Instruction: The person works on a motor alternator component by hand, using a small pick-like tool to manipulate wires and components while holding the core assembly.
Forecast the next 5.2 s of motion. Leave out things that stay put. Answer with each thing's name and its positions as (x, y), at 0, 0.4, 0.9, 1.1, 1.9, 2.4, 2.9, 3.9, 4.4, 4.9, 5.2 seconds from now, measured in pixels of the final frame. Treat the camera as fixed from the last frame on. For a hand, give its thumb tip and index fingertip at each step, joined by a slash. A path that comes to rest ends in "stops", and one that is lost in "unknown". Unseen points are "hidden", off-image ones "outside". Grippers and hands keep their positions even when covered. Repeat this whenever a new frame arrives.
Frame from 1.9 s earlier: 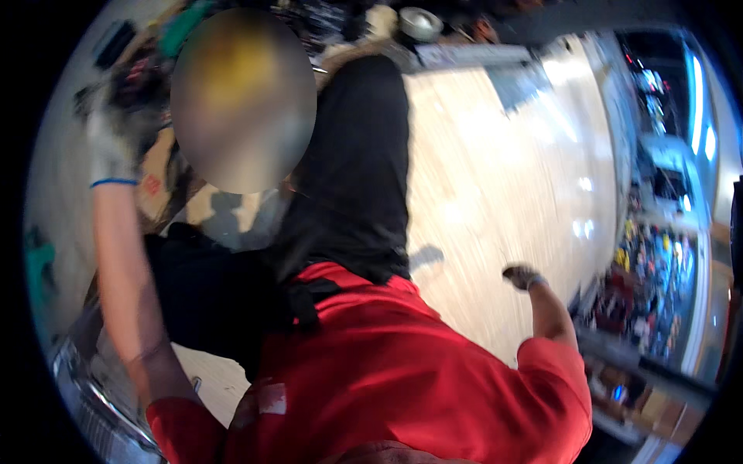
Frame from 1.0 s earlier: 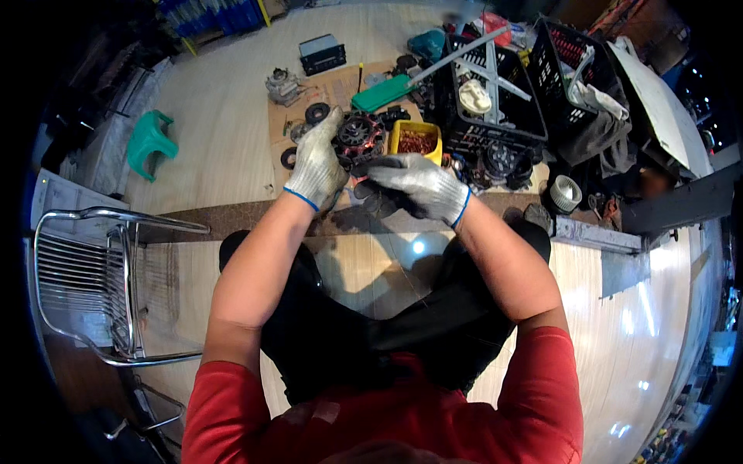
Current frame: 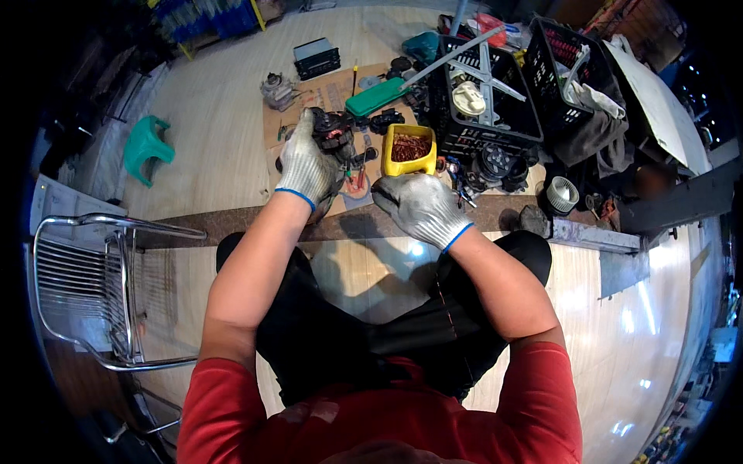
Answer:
round motor armature with copper windings: (332, 135) (330, 131) (358, 148) (332, 139) (354, 127) (330, 133) (343, 145) (355, 143) (358, 143) (321, 133) (328, 137)
left hand: (304, 111)/(329, 111) (303, 108)/(332, 108) (337, 119)/(358, 119) (312, 111)/(336, 112) (331, 104)/(355, 106) (316, 111)/(338, 109) (326, 117)/(349, 118) (337, 120)/(352, 117) (333, 127)/(337, 116) (314, 111)/(325, 112) (314, 112)/(325, 112)
right hand: (379, 197)/(386, 192) (388, 194)/(393, 179) (361, 173)/(351, 176) (360, 162)/(348, 171) (562, 380)/(563, 386) (548, 463)/(549, 463) (548, 217)/(561, 189) (383, 165)/(381, 173) (380, 186)/(380, 185) (379, 115)/(388, 116) (371, 112)/(361, 94)

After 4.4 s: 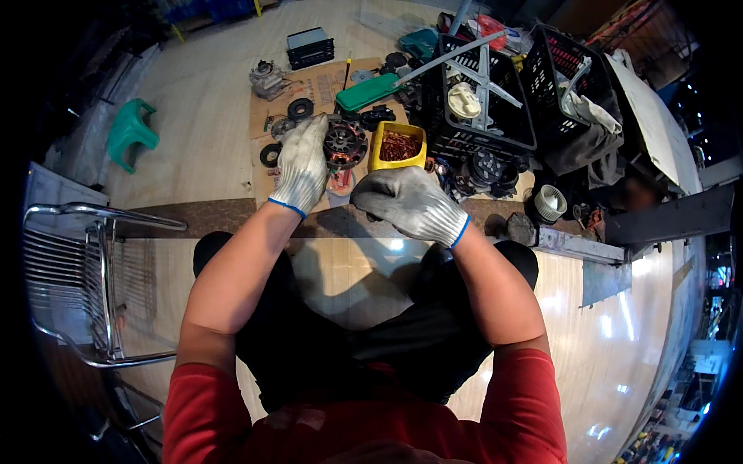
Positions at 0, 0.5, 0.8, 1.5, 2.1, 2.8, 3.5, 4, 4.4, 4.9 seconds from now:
round motor armature with copper windings: (342, 144) (304, 131) (311, 136) (349, 160) (328, 135) (317, 133) (326, 132) (364, 136) (361, 160) (343, 166)
thin copper wire strand: hidden hidden (436, 301) hidden hidden (435, 303) hidden hidden (471, 238) (426, 291)
left hand: (317, 126)/(321, 114) (298, 109)/(309, 109) (297, 109)/(309, 110) (351, 145)/(348, 147) (310, 114)/(320, 112) (297, 109)/(316, 111) (312, 103)/(331, 111) (344, 111)/(364, 123) (351, 138)/(364, 130) (335, 147)/(346, 136)
right hand: (364, 194)/(365, 191) (365, 113)/(374, 114) (357, 111)/(348, 91) (370, 152)/(358, 150) (346, 182)/(353, 190) (348, 190)/(355, 165) (409, 232)/(405, 217) (544, 419)/(547, 420) (564, 328)/(567, 321) (353, 194)/(349, 203)

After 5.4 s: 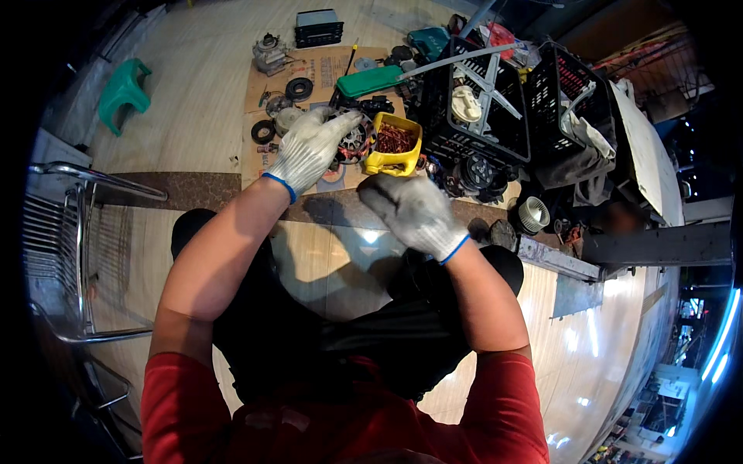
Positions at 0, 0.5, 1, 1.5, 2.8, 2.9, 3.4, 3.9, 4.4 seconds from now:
round motor armature with copper windings: (352, 138) (341, 126) (350, 139) (341, 137) (372, 141) (361, 142) (346, 139) (341, 142) (323, 123)
left hand: (357, 118)/(349, 120) (331, 91)/(345, 101) (342, 113)/(346, 111) (337, 107)/(352, 111) (360, 108)/(377, 121) (356, 109)/(376, 119) (326, 128)/(349, 111) (343, 122)/(332, 120) (315, 94)/(323, 102)
right hand: (365, 197)/(372, 194) (365, 202)/(375, 184) (355, 174)/(347, 176) (362, 163)/(353, 169) (517, 400)/(514, 399) (547, 339)/(546, 333) (361, 167)/(356, 170) (375, 164)/(373, 162) (359, 197)/(366, 196)

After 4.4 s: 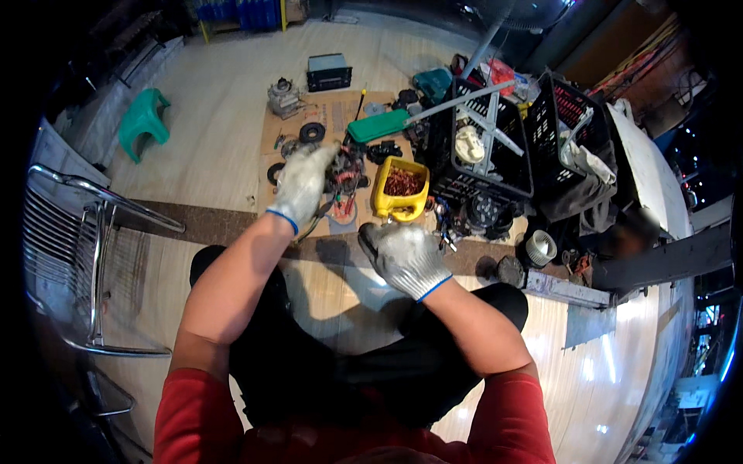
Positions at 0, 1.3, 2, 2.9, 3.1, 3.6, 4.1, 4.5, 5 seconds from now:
round motor armature with copper windings: (338, 169) (346, 176) (339, 178) (292, 143) (302, 150) (338, 184) (336, 187) (331, 171) (325, 159)
thin copper wire strand: hidden (425, 307) (435, 326) (439, 347) (439, 351) hidden hidden hidden (421, 327)
left hand: (330, 142)/(337, 149) (339, 150)/(352, 155) (330, 145)/(344, 151) (276, 117)/(302, 124) (287, 124)/(311, 134) (332, 156)/(342, 159) (333, 162)/(340, 162) (329, 149)/(325, 148) (310, 135)/(332, 142)
right hand: (371, 239)/(377, 237) (367, 202)/(358, 201) (366, 202)/(359, 198) (366, 239)/(363, 231) (366, 246)/(370, 235) (356, 218)/(354, 211) (377, 210)/(375, 203) (373, 227)/(376, 218) (362, 241)/(373, 226)

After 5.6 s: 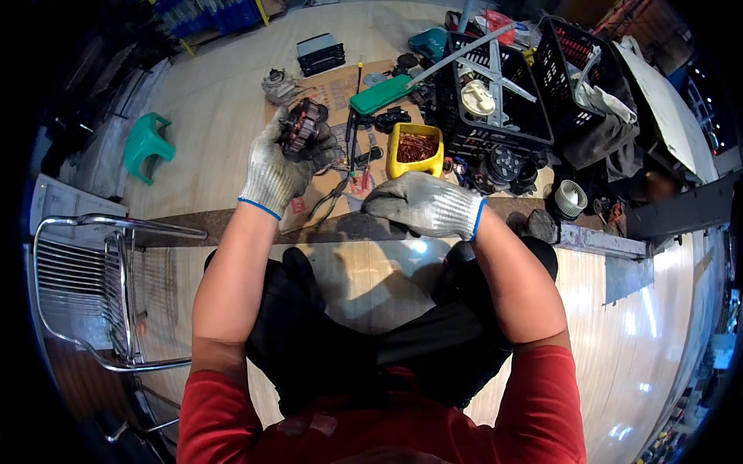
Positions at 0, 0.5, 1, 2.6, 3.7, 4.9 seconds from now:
round motor armature with copper windings: (303, 129) (305, 130) (340, 150) (346, 139) (338, 157) (353, 175)
left hand: (277, 109)/(312, 115) (275, 105)/(313, 111) (309, 122)/(333, 122) (323, 108)/(347, 115) (324, 129)/(347, 126) (343, 151)/(347, 148)
right hand: (383, 219)/(369, 212) (397, 237)/(367, 200) (344, 185)/(329, 197) outside (365, 205)/(389, 180) (395, 187)/(394, 185)

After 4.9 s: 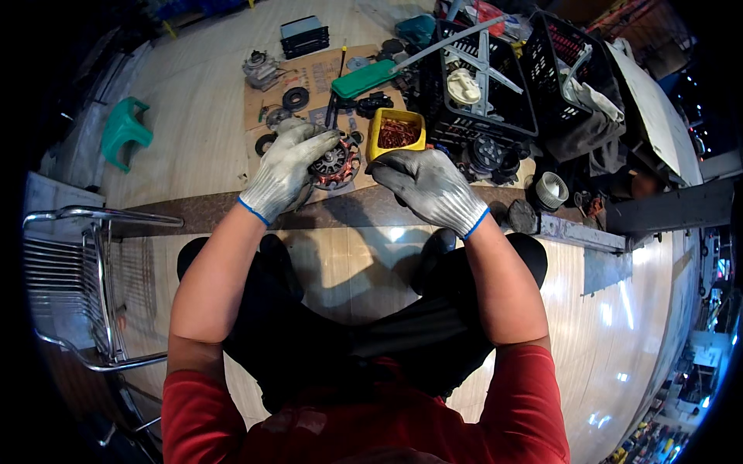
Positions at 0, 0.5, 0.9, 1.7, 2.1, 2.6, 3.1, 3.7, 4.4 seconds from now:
round motor armature with copper windings: (333, 161) (303, 130) (304, 130) (329, 146) (322, 144) (292, 112) (314, 98) (311, 128) (318, 140)
thin copper wire strand: hidden hidden hidden hidden hidden (431, 297) (479, 237) hidden hidden
left hand: (324, 136)/(328, 132) (285, 107)/(301, 111) (286, 105)/(312, 111) (313, 119)/(333, 120) (307, 119)/(327, 116) (274, 87)/(300, 93) (299, 76)/(327, 82) (298, 95)/(329, 105) (302, 122)/(312, 111)
right hand: (378, 174)/(376, 172) (362, 215)/(373, 210) (351, 203)/(351, 179) (346, 170)/(336, 167) (346, 165)/(340, 170) (365, 194)/(363, 199) (599, 356)/(597, 359) (568, 414)/(582, 405) (341, 164)/(339, 173)

